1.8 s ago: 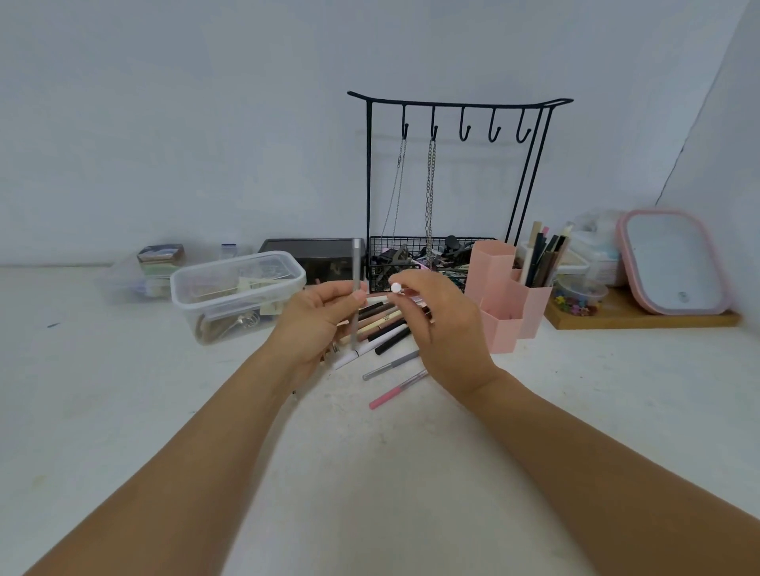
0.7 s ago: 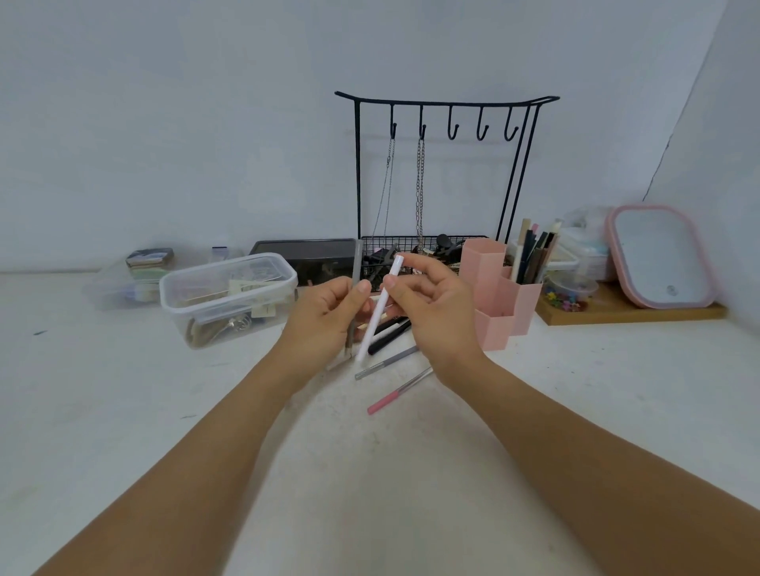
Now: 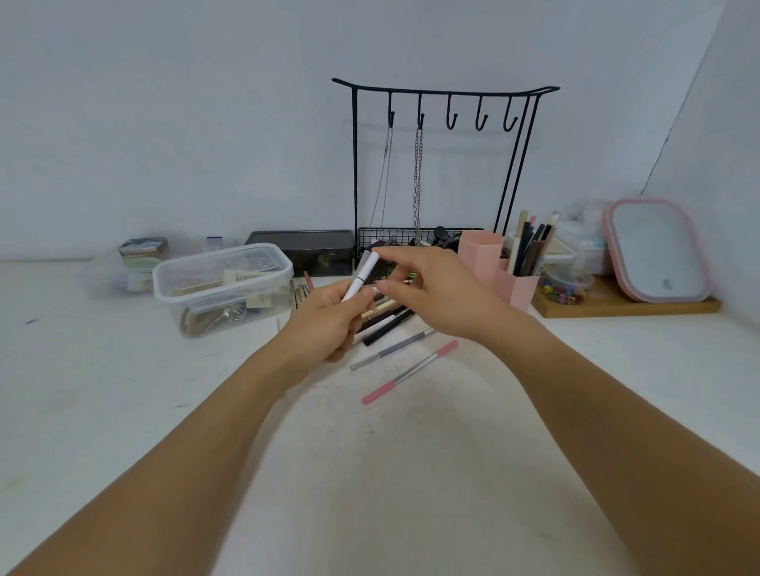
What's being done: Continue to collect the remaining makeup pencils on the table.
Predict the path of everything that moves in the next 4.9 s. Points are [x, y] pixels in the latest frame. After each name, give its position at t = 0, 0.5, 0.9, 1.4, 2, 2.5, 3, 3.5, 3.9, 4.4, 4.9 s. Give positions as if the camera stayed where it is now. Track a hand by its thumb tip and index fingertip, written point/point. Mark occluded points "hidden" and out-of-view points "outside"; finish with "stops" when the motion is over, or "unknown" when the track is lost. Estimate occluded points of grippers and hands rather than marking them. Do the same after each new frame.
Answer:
gray makeup pencil: [349, 289] [327, 290] [348, 285] [330, 280] [310, 273] [323, 282] [370, 303] hidden hidden hidden hidden
white makeup pencil: [351, 292] [321, 292] [339, 291] [357, 295] [303, 277] [316, 287] [362, 308] [338, 283] [312, 275] [324, 283] [351, 292]
pink and silver makeup pencil: [411, 372] [403, 372] [387, 295] [370, 291] [300, 261] [308, 277] [358, 294] [329, 277] [306, 268] [319, 276] [349, 273]
slim gray and silver makeup pencil: [393, 349] [393, 349] [393, 349] [393, 349] [392, 349] [401, 285] [378, 288] [348, 265] [320, 258] [333, 265] [359, 270]
black makeup pencil: [393, 324] [393, 324] [393, 324] [393, 324] [393, 324] [393, 324] [393, 324] [393, 324] [400, 330] [396, 288] [375, 284]
left hand: [368, 285]/[371, 307] [333, 272]/[349, 281] [356, 267]/[374, 290] [399, 313]/[391, 293] [320, 248]/[330, 272] [325, 271]/[343, 278] [374, 288]/[397, 302] [350, 262]/[366, 286] [343, 267]/[331, 294] [352, 280]/[332, 302] [402, 310]/[378, 309]
right hand: [378, 281]/[370, 250] [418, 370]/[414, 364] [383, 300]/[385, 307] [369, 296]/[369, 299] [401, 338]/[394, 327] [413, 300]/[413, 302] [376, 287]/[375, 296] [385, 288]/[384, 288] [397, 330]/[390, 321] [395, 274]/[392, 276] [381, 271]/[372, 271]

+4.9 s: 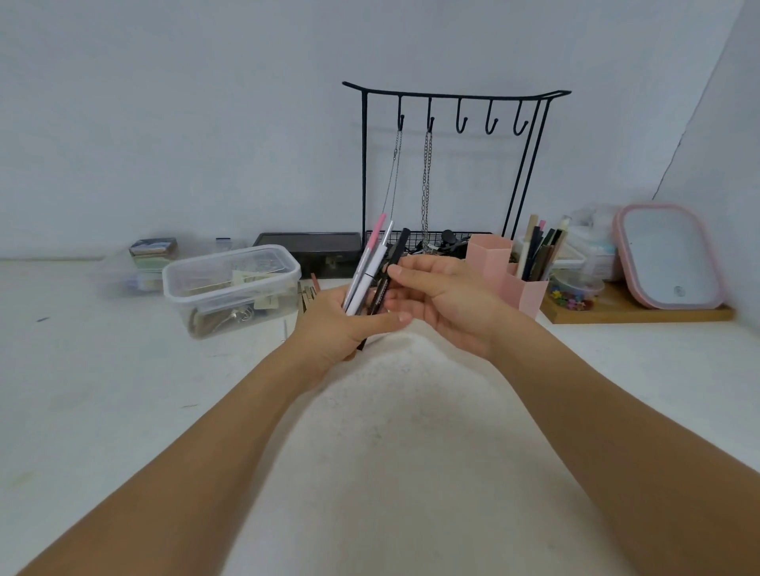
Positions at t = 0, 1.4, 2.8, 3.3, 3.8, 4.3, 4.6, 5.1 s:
white makeup pencil: [359, 295] [343, 286] [306, 280] [299, 283] [326, 283] [365, 297] [291, 274] [282, 278]
pink and silver makeup pencil: [357, 276] [340, 267] [302, 262] [290, 259] [324, 265] [356, 280] [282, 254] [271, 259]
slim gray and silver makeup pencil: [367, 273] hidden [315, 252] [305, 253] [346, 258] [373, 273] hidden hidden
black makeup pencil: [384, 287] [350, 263] [317, 264] [309, 267] [343, 265] [376, 280] [301, 250] [290, 260]
white makeup pencil: hidden [386, 261] [311, 273] [304, 276] [334, 272] [376, 292] [300, 266] [290, 270]
black makeup pencil: [393, 319] [393, 319] [405, 333] [380, 263] [402, 285] [387, 292] [307, 257] [294, 262]
left hand: [409, 313]/[386, 312] [393, 276]/[372, 296] [347, 260]/[329, 303] [346, 276]/[336, 304] [372, 272]/[388, 304] [413, 312]/[395, 328] [343, 263]/[321, 296] [319, 265]/[325, 292]
right hand: [390, 274]/[380, 274] [383, 275]/[378, 277] [409, 329]/[402, 328] [403, 279]/[390, 267] [420, 271]/[409, 256] [397, 257]/[388, 237] [393, 300]/[381, 275] [390, 329]/[385, 327]

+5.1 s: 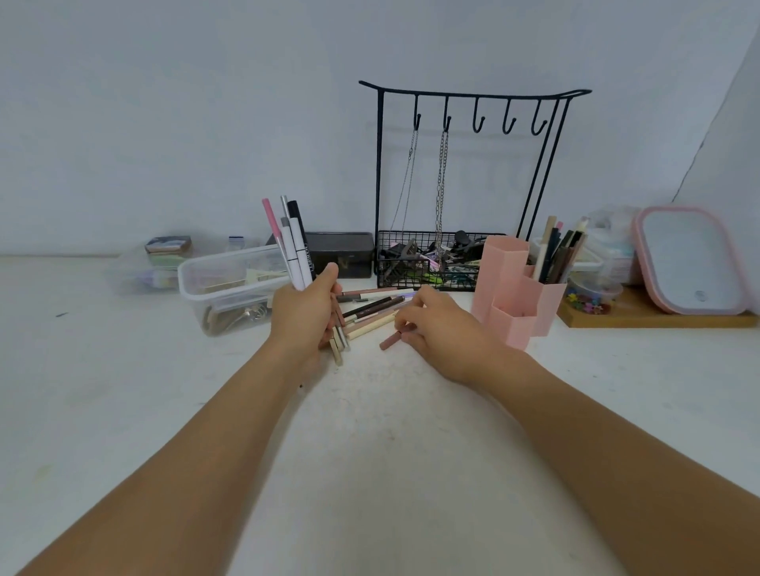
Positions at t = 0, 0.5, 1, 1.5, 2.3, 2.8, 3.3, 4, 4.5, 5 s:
white makeup pencil: [297, 277] [345, 283] [347, 281] [308, 276] [307, 277] [331, 277] [289, 275] [322, 275] [358, 287] [326, 285]
pink and silver makeup pencil: [286, 258] [333, 267] [337, 262] [295, 259] [291, 259] [312, 262] [271, 254] [302, 260] [342, 267] [307, 263]
slim gray and silver makeup pencil: hidden hidden hidden hidden hidden [319, 257] [315, 257] [309, 257] [352, 262] [312, 261]
white makeup pencil: [305, 270] [354, 277] [356, 276] [316, 268] [314, 268] [339, 270] [297, 269] [331, 270] [369, 284] [334, 282]
rose-brown makeup pencil: [401, 334] [414, 277] [370, 274] [323, 261] [318, 261] [347, 263] [343, 265] [337, 268] [340, 271] [343, 274]
cream makeup pencil: [380, 323] [386, 325] [391, 326] [395, 327] [401, 289] [353, 271] [300, 257] hidden hidden hidden
peach makeup pencil: [366, 322] [366, 322] [366, 322] [366, 322] [366, 322] [364, 326] [363, 329] [394, 277] [380, 279] [351, 271]
left hand: [333, 264]/[339, 292] [410, 291]/[397, 306] [396, 293]/[391, 311] [352, 266]/[336, 297] [343, 262]/[358, 278] [372, 267]/[378, 290] [323, 260]/[334, 282] [376, 263]/[364, 292] [413, 305]/[388, 308] [373, 286]/[379, 278]
right hand: [403, 330]/[397, 328] [414, 262]/[409, 263] [396, 276]/[386, 273] [417, 325]/[412, 305] [426, 304]/[418, 306] [370, 300]/[361, 292] [373, 338]/[357, 319] [395, 293]/[391, 292] [382, 294]/[381, 292] [415, 326]/[401, 311]

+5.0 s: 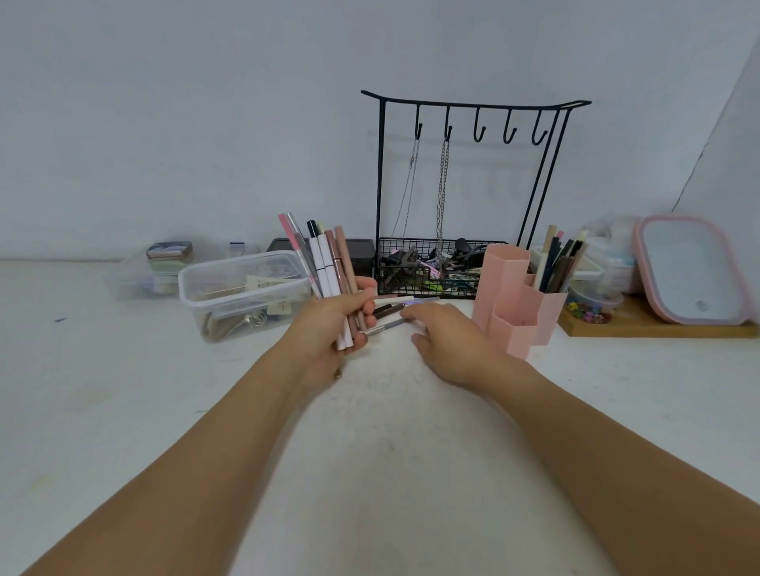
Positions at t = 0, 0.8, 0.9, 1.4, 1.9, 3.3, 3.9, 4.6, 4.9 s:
white makeup pencil: [327, 292] [313, 289] [303, 284] [345, 295] [318, 283] [306, 285] [331, 287] [320, 285] [318, 285]
pink and silver makeup pencil: [308, 271] [297, 271] [284, 265] [329, 275] [304, 264] [288, 266] [317, 267] [306, 268] [303, 265]
slim gray and silver makeup pencil: [312, 268] [304, 266] [291, 260] [337, 271] [307, 262] [294, 263] [323, 264] hidden hidden
white makeup pencil: [335, 290] [322, 284] [311, 279] [354, 293] [328, 281] [319, 280] [340, 286] [330, 283] [326, 283]
rose-brown makeup pencil: [343, 283] [329, 279] [318, 273] [362, 286] hidden hidden hidden hidden hidden
peach makeup pencil: [351, 279] [334, 278] [323, 272] [367, 287] hidden hidden hidden [343, 275] hidden
slim silver makeup pencil: [398, 323] [407, 340] [407, 340] [391, 278] [337, 260] [323, 257] [340, 262] [324, 263] [323, 260]
brown makeup pencil with metallic cap: [375, 318] [375, 318] [375, 318] [375, 318] [375, 318] [427, 262] [349, 278] [338, 279] [338, 273]
black makeup pencil: [368, 315] [368, 315] [368, 315] [368, 315] [368, 315] [368, 315] [368, 315] [395, 320] [401, 267]
left hand: [374, 294]/[379, 285] [359, 275]/[348, 308] [348, 267]/[341, 302] [408, 309]/[387, 311] [363, 274]/[352, 305] [357, 269]/[354, 298] [381, 295]/[369, 300] [367, 285]/[362, 293] [374, 276]/[359, 293]
right hand: [416, 334]/[402, 318] [418, 332]/[408, 332] [420, 333]/[411, 338] [393, 276]/[393, 275] [392, 327]/[383, 308] [428, 265]/[434, 271] [367, 271]/[364, 280] [431, 318]/[431, 322] [409, 299]/[414, 304]

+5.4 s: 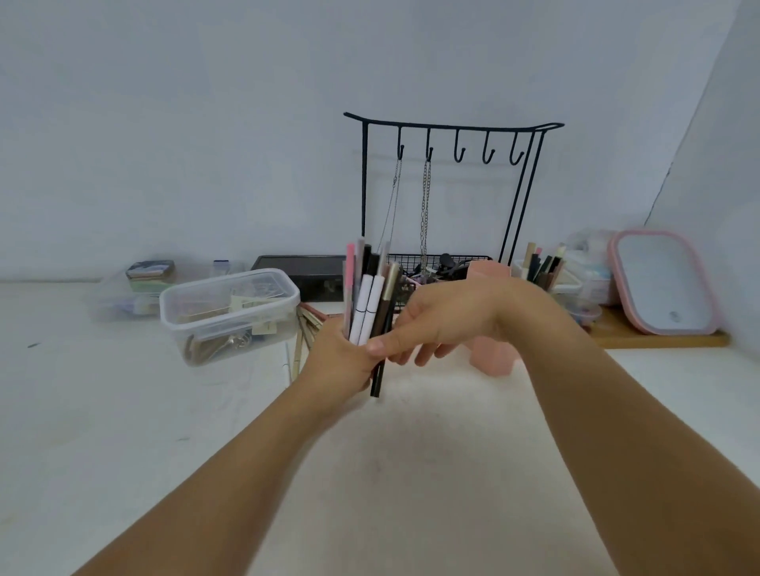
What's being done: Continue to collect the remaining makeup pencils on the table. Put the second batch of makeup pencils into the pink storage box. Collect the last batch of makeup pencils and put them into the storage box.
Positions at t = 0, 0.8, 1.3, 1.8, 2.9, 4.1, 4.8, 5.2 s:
white makeup pencil: [356, 325] [463, 356] [484, 316] [509, 269] hidden hidden hidden hidden
pink and silver makeup pencil: [348, 309] [454, 342] [482, 342] [505, 240] [426, 248] [443, 262] stops
white makeup pencil: [367, 325] [470, 356] [493, 318] [520, 272] hidden hidden hidden hidden
black makeup pencil: [382, 344] [481, 360] [504, 323] [531, 279] hidden hidden hidden hidden
pink hexagonal storage box: [499, 319] [499, 319] [496, 320] [472, 340] [472, 340] [471, 333] [476, 315] [476, 315]
left hand: [394, 330]/[392, 339] [423, 379]/[423, 338] [417, 362]/[419, 341] [436, 370]/[416, 313] [417, 353]/[413, 325] [404, 347]/[402, 331] [291, 330]/[301, 318] [308, 334]/[319, 320]
right hand: [366, 346]/[393, 360] [433, 335]/[441, 350] [470, 340]/[476, 330] [472, 253]/[481, 269] [424, 261]/[437, 263] [461, 349]/[499, 379] [367, 330]/[346, 304] [372, 332]/[379, 337]

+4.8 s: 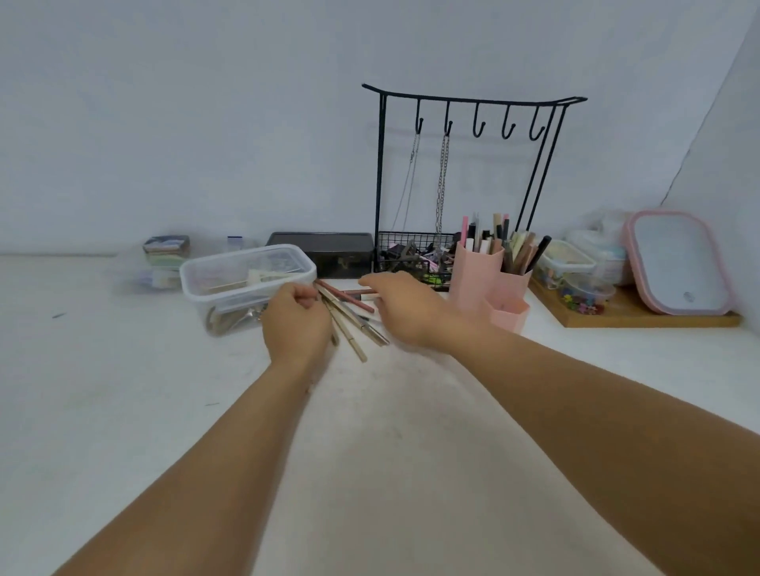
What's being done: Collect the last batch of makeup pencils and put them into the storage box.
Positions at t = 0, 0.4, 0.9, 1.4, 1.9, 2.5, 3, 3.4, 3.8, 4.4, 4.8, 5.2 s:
rose-brown makeup pencil: [366, 291] [374, 286] [386, 278] [329, 269] [336, 273] [365, 270] [359, 269] [354, 269] [350, 268] hidden hidden hidden
white makeup pencil with gray cap: [414, 297] [414, 297] [414, 297] [414, 297] [422, 311] [388, 268] [330, 263] [319, 267] [366, 269] [318, 268] [314, 272] [320, 269]
slim lavender makeup pencil: [408, 333] [408, 333] [408, 333] [408, 333] [408, 333] [408, 333] [404, 335] [395, 326] [356, 259] [308, 263] [301, 266] [307, 264]
coral makeup pencil: [346, 297] [346, 297] [346, 297] [346, 297] [346, 297] [346, 297] [346, 297] [346, 297] [360, 302] [376, 308] [396, 278] [398, 311]
left hand: [308, 305]/[318, 293] [325, 310]/[335, 296] [372, 277]/[377, 285] [336, 261]/[359, 282] [339, 277]/[362, 287] [373, 298]/[386, 287] [321, 258]/[340, 276] [308, 254]/[331, 278] [371, 260]/[372, 283] [314, 259]/[328, 282] [307, 259]/[320, 289] [311, 257]/[321, 291]
right hand: [382, 306]/[361, 281] [385, 310]/[392, 314] [384, 288]/[387, 295] [393, 283]/[401, 293] [416, 316]/[431, 321] [371, 281]/[371, 288] [403, 331]/[431, 331] [409, 339]/[420, 347] [366, 291]/[366, 298] [383, 318]/[391, 313] [417, 262]/[412, 258] [420, 263]/[414, 270]

